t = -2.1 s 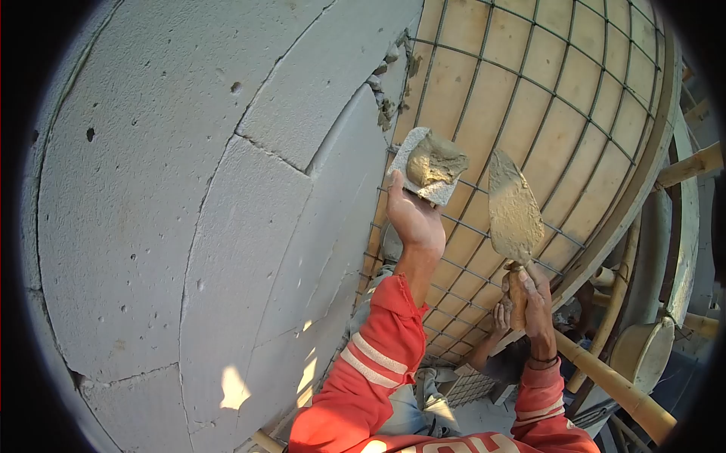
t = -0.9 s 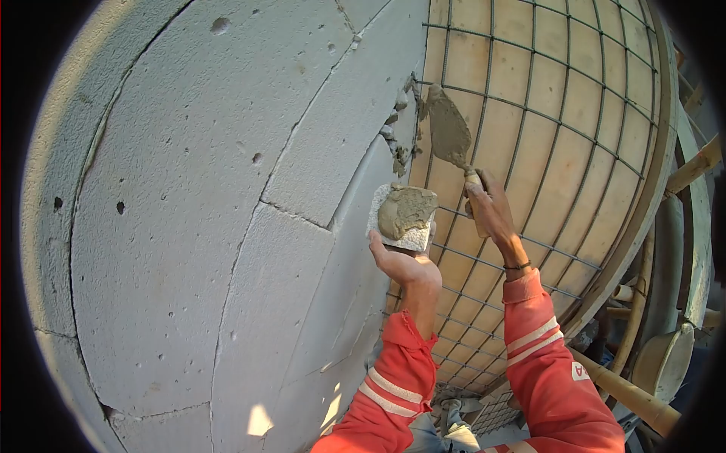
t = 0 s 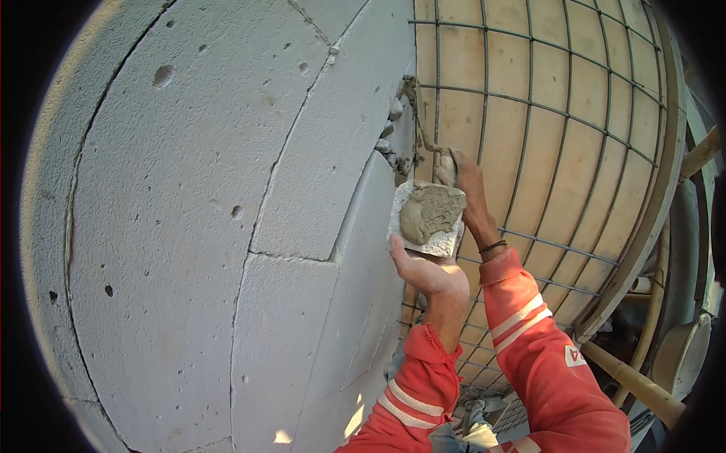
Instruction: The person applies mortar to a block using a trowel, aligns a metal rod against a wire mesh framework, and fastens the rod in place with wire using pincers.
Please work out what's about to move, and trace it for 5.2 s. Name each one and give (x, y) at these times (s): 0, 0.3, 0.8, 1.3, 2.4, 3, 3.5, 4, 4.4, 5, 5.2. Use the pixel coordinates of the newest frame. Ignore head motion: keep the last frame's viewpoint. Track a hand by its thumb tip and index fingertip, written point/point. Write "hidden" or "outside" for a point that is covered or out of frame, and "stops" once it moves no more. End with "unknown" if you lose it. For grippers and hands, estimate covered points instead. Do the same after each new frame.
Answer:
small white block with mortar: (428, 219) (421, 225) (435, 238) (447, 251) (415, 261) (402, 234) (414, 230) (413, 236) (408, 244) (425, 244) (432, 250)
pointed trowel with wooden handle: (424, 134) (413, 140) (412, 140) (501, 238) (481, 253) (414, 137) (429, 134) (402, 166) (445, 258) (507, 279) (511, 282)
left hand: (390, 234)/(402, 210) (387, 242)/(402, 217) (399, 255)/(414, 226) (405, 263)/(421, 237) (387, 269)/(398, 253) (367, 243)/(384, 229) (380, 239)/(393, 225) (379, 252)/(392, 232) (374, 261)/(385, 237) (386, 256)/(403, 232) (391, 258)/(411, 234)
right hand: (438, 167)/(445, 155) (428, 185)/(434, 172) (422, 184)/(430, 168) (512, 280)/(512, 270) (491, 316)/(480, 301) (430, 182)/(441, 156) (442, 177)/(451, 162) (417, 218)/(416, 205) (438, 263)/(446, 247) (526, 318)/(519, 317) (530, 322)/(518, 320)

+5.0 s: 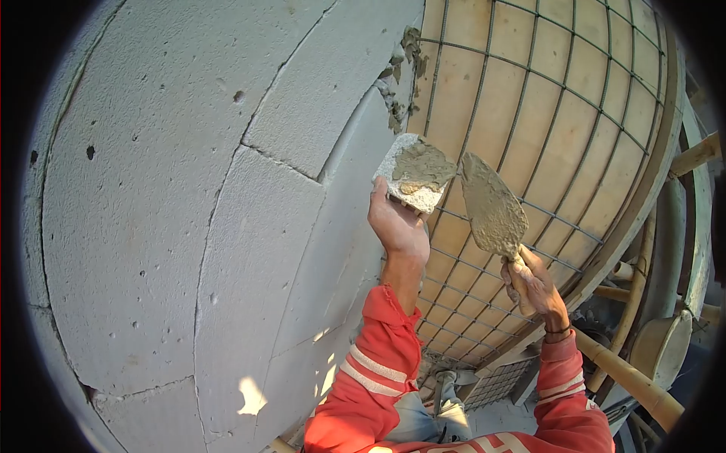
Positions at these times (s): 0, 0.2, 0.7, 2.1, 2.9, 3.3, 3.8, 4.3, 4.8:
small white block with mortar: (416, 172) (424, 178) (427, 179) hidden (386, 171) (388, 170) (380, 175) (392, 171) (467, 210)
pointed trowel with wooden handle: (497, 217) (501, 222) (493, 222) (400, 139) (404, 136) (423, 209) (412, 189) (424, 196) (503, 250)
left hand: (376, 178)/(395, 160) (382, 179)/(403, 162) (393, 171)/(409, 165) unknown
right hand: (516, 258)/(507, 261) (520, 263)/(506, 265) (506, 260)/(498, 267) (392, 177)/(408, 166) (410, 186)/(420, 177) (400, 170)/(406, 173) (418, 181)/(431, 176) (444, 218)/(451, 204) (498, 309)/(511, 296)

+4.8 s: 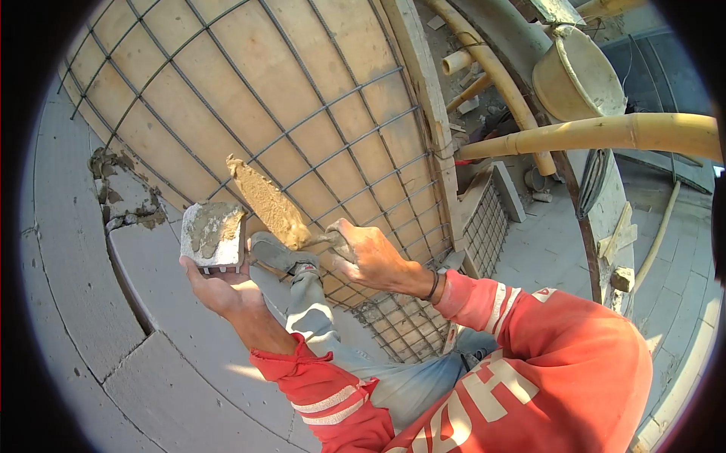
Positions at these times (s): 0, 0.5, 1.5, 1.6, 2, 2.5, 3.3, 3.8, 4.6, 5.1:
small white block with mortar: (213, 234) (283, 203) (586, 231) (599, 237) (632, 247) (631, 270) (627, 276) (641, 290) (627, 307) (661, 288)
pointed trowel with wooden handle: (278, 214) (382, 230) (598, 272) (603, 279) (615, 295) (634, 264) (639, 276) (632, 309) (627, 299) (627, 299)
left hand: (181, 258)/(192, 236) (253, 212)/(268, 189) (583, 241)/(578, 211) (599, 246)/(593, 216) (627, 253)/(626, 230) (612, 259)/(606, 239) (621, 266)/(612, 257) (637, 274)/(632, 270) (624, 294)/(620, 291) unknown
right hand: (338, 254)/(335, 231) (434, 261)/(435, 243) (588, 316)/(598, 302) (594, 318)/(605, 306) (606, 327)/(615, 317) (615, 307)/(619, 297) (620, 304)/(623, 303) (616, 321)/(616, 322) (631, 325)/(647, 309) (649, 280)/(662, 269)

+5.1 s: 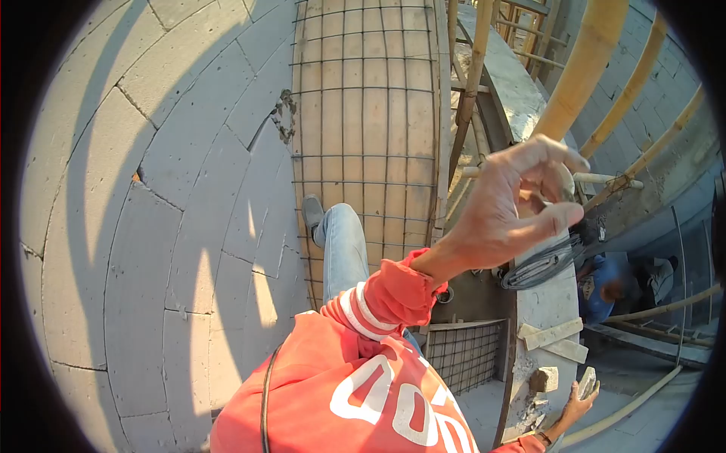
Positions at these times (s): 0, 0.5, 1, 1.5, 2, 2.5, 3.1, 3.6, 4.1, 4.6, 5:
small white block with mortar: (586, 383) (570, 367) (567, 372) (565, 376) (565, 376) (565, 376) hidden hidden hidden hidden hidden
thin metal rod: hidden hidden hidden hidden hidden hidden (410, 264) (401, 231) (348, 162) (343, 154) (395, 126)
right hand: (576, 380)/(598, 377) (570, 367)/(582, 365) (557, 323)/(554, 323) (458, 330)/(457, 329) (463, 312)/(466, 314) (466, 298)/(467, 299) (430, 258)/(425, 275) (417, 226)/(409, 226) (369, 157)/(360, 158) (383, 156)/(380, 155) (419, 127)/(417, 127)

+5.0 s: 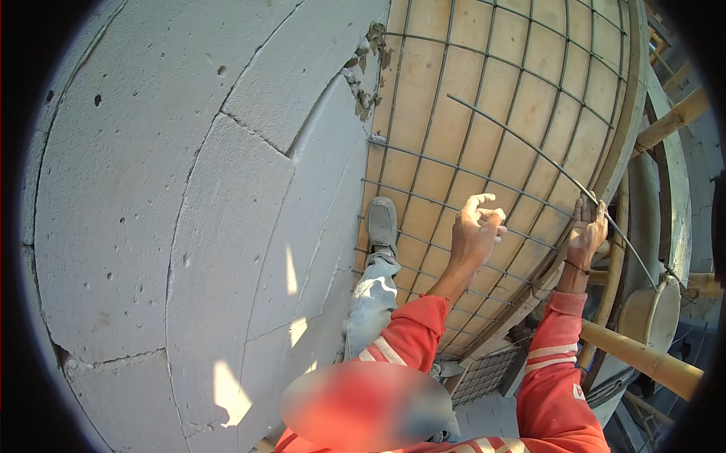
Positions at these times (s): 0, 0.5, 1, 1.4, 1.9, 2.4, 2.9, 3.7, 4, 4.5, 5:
thin metal rod: (565, 173) (535, 140) (501, 115) (500, 118) (534, 159) (513, 188) (490, 142) (499, 151) (495, 124) stops
left hand: (499, 207)/(491, 196) (512, 208)/(505, 197) (511, 196)/(504, 188) (526, 202)/(519, 191) (527, 203)/(523, 194) (542, 221)/(539, 212) (532, 225)/(528, 214) (526, 218)/(523, 211) (530, 222)/(526, 213) (526, 217)/(521, 209) (526, 216)/(519, 205)
right hand: (602, 202)/(597, 198) (564, 152)/(558, 153) (532, 120)/(527, 120) (531, 124)/(527, 123) (566, 170)/(563, 169) (546, 201)/(542, 203) (520, 150)/(518, 151) (532, 166)/(530, 167) (532, 140)/(529, 141) (528, 129)/(526, 131) (530, 131)/(528, 132)

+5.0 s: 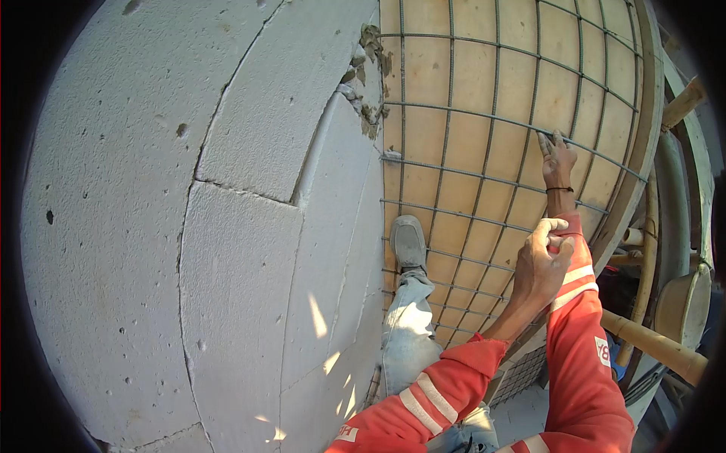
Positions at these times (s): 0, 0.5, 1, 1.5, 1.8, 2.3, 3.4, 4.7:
thin metal rod: (522, 125) (521, 119) (537, 117) (512, 99) (506, 91) (498, 92) (503, 90) (502, 121)
left hand: (568, 237)/(559, 223) (575, 239)/(567, 224) (574, 242)/(566, 229) (564, 236)/(557, 223) (568, 232)/(560, 219) (570, 236)/(561, 224) (566, 222)/(561, 213) (577, 223)/(569, 211)
right hand: (556, 127)/(553, 128) (551, 121)/(549, 124) (572, 121)/(570, 121) (563, 109)/(559, 109) (559, 103)/(555, 102) (545, 104)/(541, 104) (557, 100)/(551, 98) (520, 113)/(514, 120)

